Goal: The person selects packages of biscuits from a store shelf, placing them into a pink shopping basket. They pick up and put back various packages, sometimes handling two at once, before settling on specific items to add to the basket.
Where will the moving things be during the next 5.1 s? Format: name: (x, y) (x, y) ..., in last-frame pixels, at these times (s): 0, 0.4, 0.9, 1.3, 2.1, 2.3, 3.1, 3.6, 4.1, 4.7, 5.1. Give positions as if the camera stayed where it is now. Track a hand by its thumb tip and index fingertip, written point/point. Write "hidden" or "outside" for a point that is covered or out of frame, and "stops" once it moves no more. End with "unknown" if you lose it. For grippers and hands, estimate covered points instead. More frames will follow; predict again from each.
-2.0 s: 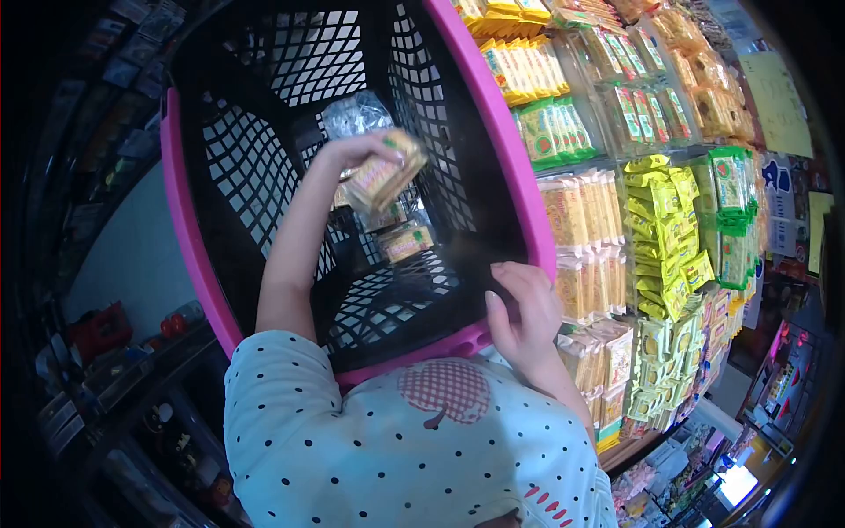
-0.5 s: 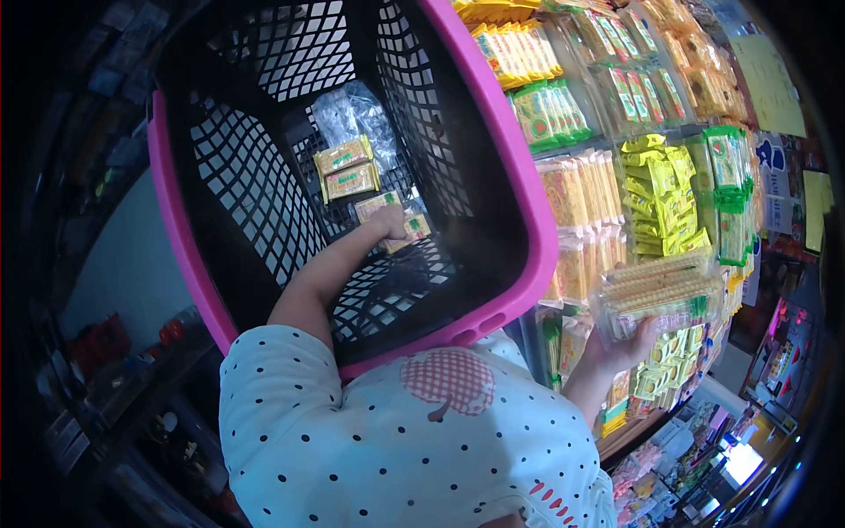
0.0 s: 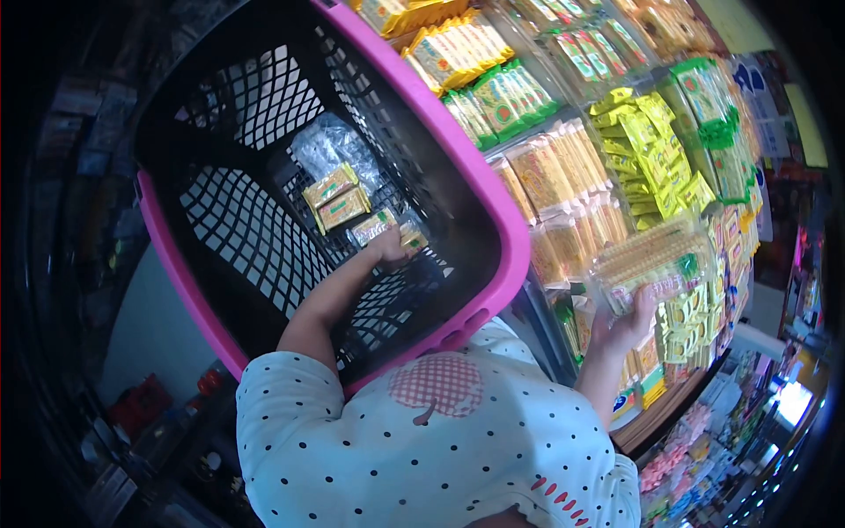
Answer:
clear-wrapped cracker packs with green and pink label: (650, 264) (686, 316) (694, 428) (668, 475) (652, 432) (646, 423) (637, 404) stops
clear-wrapped cracker packs with green and pink label: (375, 228) (378, 224) (372, 240) (536, 491) (618, 421) (615, 418) (614, 418) (616, 416) (617, 419) stops
left hand: (410, 255)/(395, 235) (381, 233)/(381, 223) (366, 226)/(366, 176) (506, 496)/(525, 442) (605, 424)/(620, 421) (603, 422)/(620, 419) (604, 418)/(620, 416) (595, 426)/(611, 425) stops
right hand: (640, 292)/(649, 259) (682, 344)/(694, 316) (688, 437)/(695, 422) (663, 478)/(668, 471) (643, 438)/(659, 435) (638, 432)/(658, 425) (630, 416)/(649, 408) stops

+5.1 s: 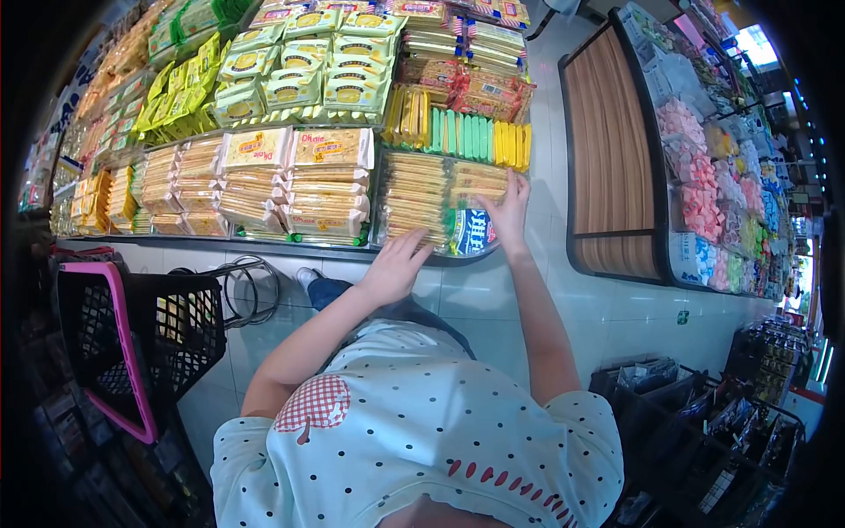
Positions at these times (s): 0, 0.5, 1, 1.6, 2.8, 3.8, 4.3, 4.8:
clear-wrapped cracker packs with green and pink label: hidden hidden hidden (183, 307) (190, 305) (181, 299) (68, 309) (170, 314)
left hand: (412, 268)/(429, 246) (331, 300)/(337, 281) (122, 383)/(111, 372) (180, 323)/(182, 323) (194, 307)/(191, 306) (189, 306)/(187, 306) (69, 305)/(68, 292) (164, 337)/(149, 300)
right hand: (480, 198)/(511, 169) (475, 191)/(497, 167) (235, 227)/(218, 212) (123, 261)/(111, 253) (106, 296)/(101, 283) (112, 292)/(101, 285) (124, 286)/(108, 271) (194, 345)/(176, 286)

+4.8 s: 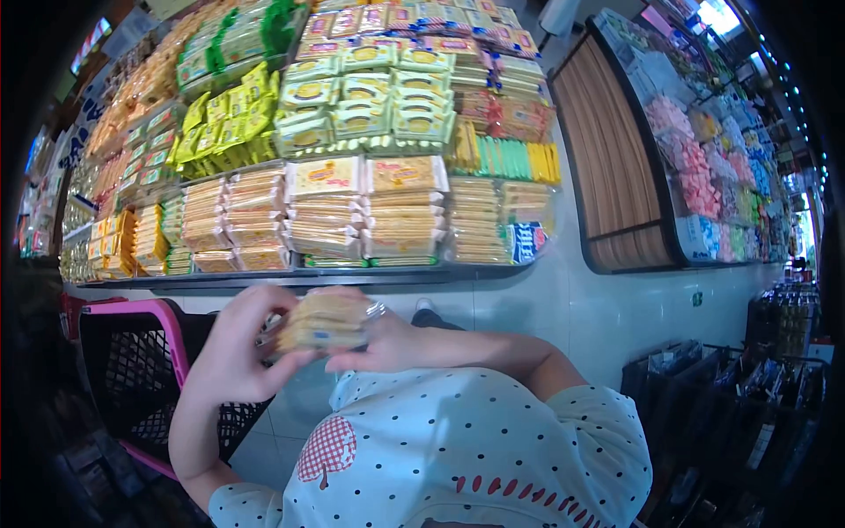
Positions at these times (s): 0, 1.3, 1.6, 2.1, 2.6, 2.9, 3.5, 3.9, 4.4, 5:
clear-wrapped cracker packs with green and pink label: (323, 323) (531, 217) (534, 219) (535, 217) (532, 214) (533, 216) hidden hidden hidden hidden
left hand: (306, 352)/(292, 311) (465, 302)/(463, 283) (468, 299)/(464, 278) (466, 298)/(463, 273) (465, 299)/(463, 274) (450, 302)/(446, 279) (221, 414)/(212, 397) (128, 387)/(125, 382) (160, 367)/(157, 365) (207, 363)/(197, 358)
right hand: (328, 361)/(311, 298) (526, 230)/(519, 215) (528, 231)/(520, 211) (528, 223)/(524, 209) (524, 235)/(517, 211) (524, 233)/(524, 206) (444, 186)/(445, 168) (189, 335)/(172, 327) (147, 369)/(133, 359) (152, 357)/(141, 348)

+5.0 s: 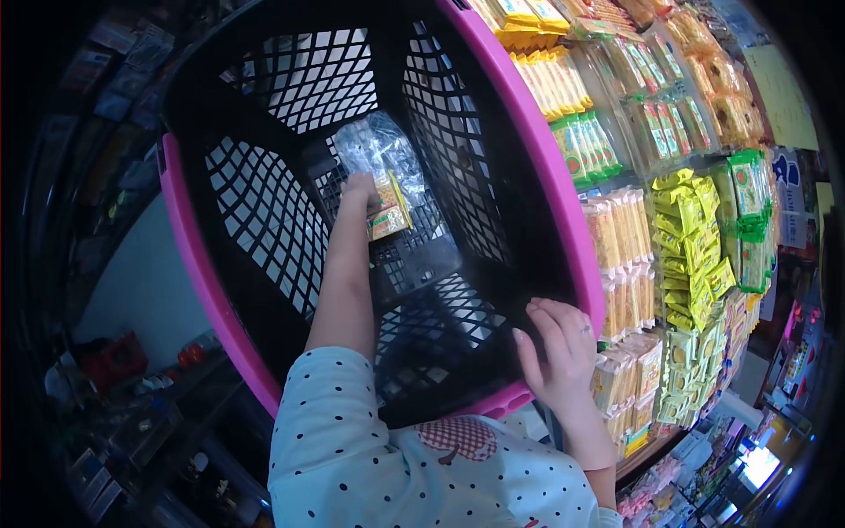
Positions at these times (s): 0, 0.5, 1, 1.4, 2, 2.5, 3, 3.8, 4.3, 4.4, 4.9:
stack of yellow-edged cracker packs: (383, 195) (373, 159) (656, 337) (624, 352) (613, 346) (597, 345) (627, 374) outside outside (565, 527) (612, 497)
stack of yellow-edged cracker packs: (387, 222) (387, 222) (387, 222) (387, 222) (402, 236) (409, 251) (427, 266) (586, 403) (567, 517) (562, 515) (605, 491)
left hand: (377, 206)/(369, 179) (377, 156)/(380, 151) (617, 394)/(652, 244) (408, 72)/(400, 86) (398, 259)/(392, 206) (408, 257)/(403, 233) (410, 274)/(409, 251) (584, 332)/(580, 222) (570, 517)/(573, 500) (565, 518)/(572, 500) (608, 495)/(614, 478)
right hand: (520, 332)/(533, 306) (521, 337)/(536, 315) (538, 385)/(607, 302) (568, 395)/(617, 331) (554, 376)/(596, 323) (541, 382)/(610, 315) (572, 416)/(640, 350) outside/(561, 525) outside/(562, 524) outside/(568, 520) (607, 499)/(612, 491)

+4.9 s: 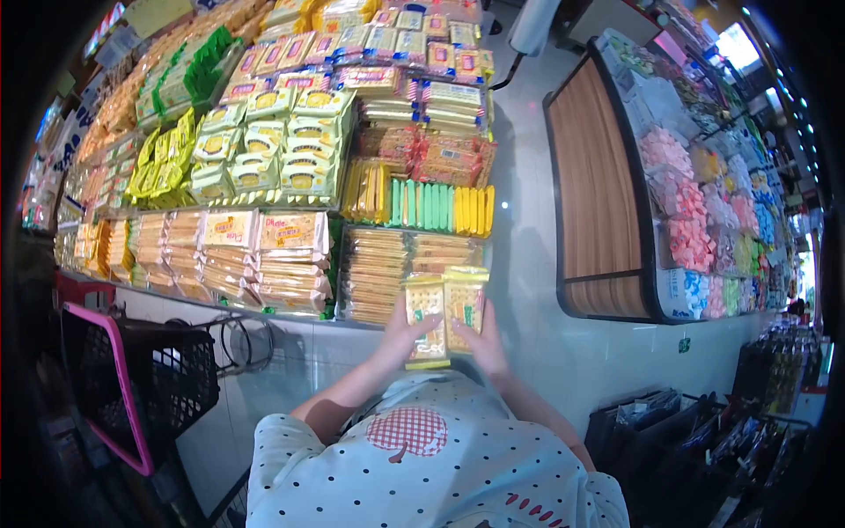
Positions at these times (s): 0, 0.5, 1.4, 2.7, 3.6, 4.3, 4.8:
stack of yellow-edged cracker packs: (463, 308) (434, 245) (363, 230) (369, 226) (375, 230) stops
stack of yellow-edged cracker packs: (425, 321) (365, 274) (354, 262) (383, 264) (375, 267) stops
left hand: (438, 317)/(425, 291) (375, 287)/(343, 262) (370, 281)/(329, 257) (380, 290)/(385, 240) (479, 311)/(496, 282) (470, 293)/(478, 275) (428, 360)/(423, 350)
right hand: (457, 320)/(471, 297) (438, 258)/(444, 214) (377, 250)/(364, 207) (393, 241)/(383, 209) (517, 282)/(524, 265) (505, 266)/(505, 251) (456, 293)/(452, 282)

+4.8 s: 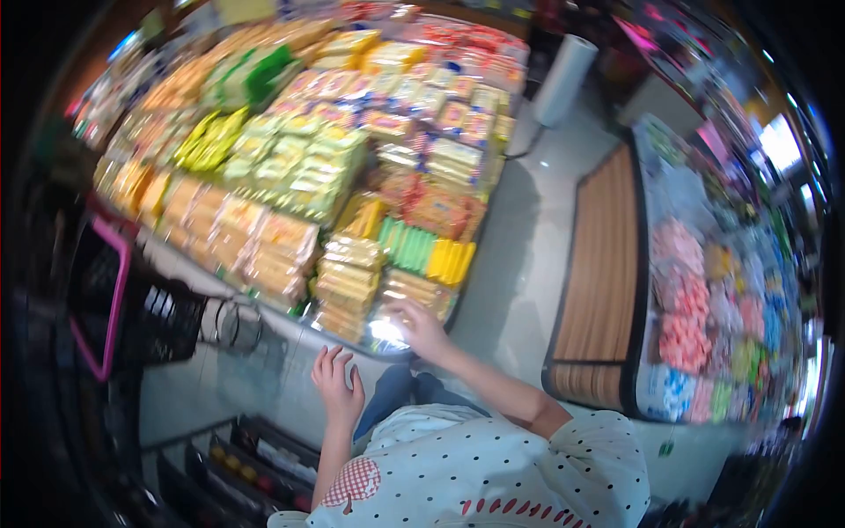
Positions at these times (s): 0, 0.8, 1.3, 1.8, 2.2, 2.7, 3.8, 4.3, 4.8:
cracker packs with blue and red striped ends: (456, 153) (456, 153) (456, 153) (456, 153) (456, 153) (456, 153) (454, 154) (450, 149) (424, 183)
left hand: (353, 369)/(350, 358) (153, 370)/(147, 362) (117, 363)/(107, 352) (161, 299)/(155, 286) (189, 290)/(192, 282) (230, 290)/(232, 285) (263, 267)/(268, 258) (262, 270)/(266, 259) (284, 264)/(285, 253)
right hand: (392, 319)/(392, 309) (178, 322)/(177, 315) (135, 291)/(134, 284) (170, 238)/(175, 225) (277, 221)/(291, 211) (426, 202)/(437, 201) (469, 151)/(473, 164) (467, 150)/(470, 159) (449, 194)/(452, 192)

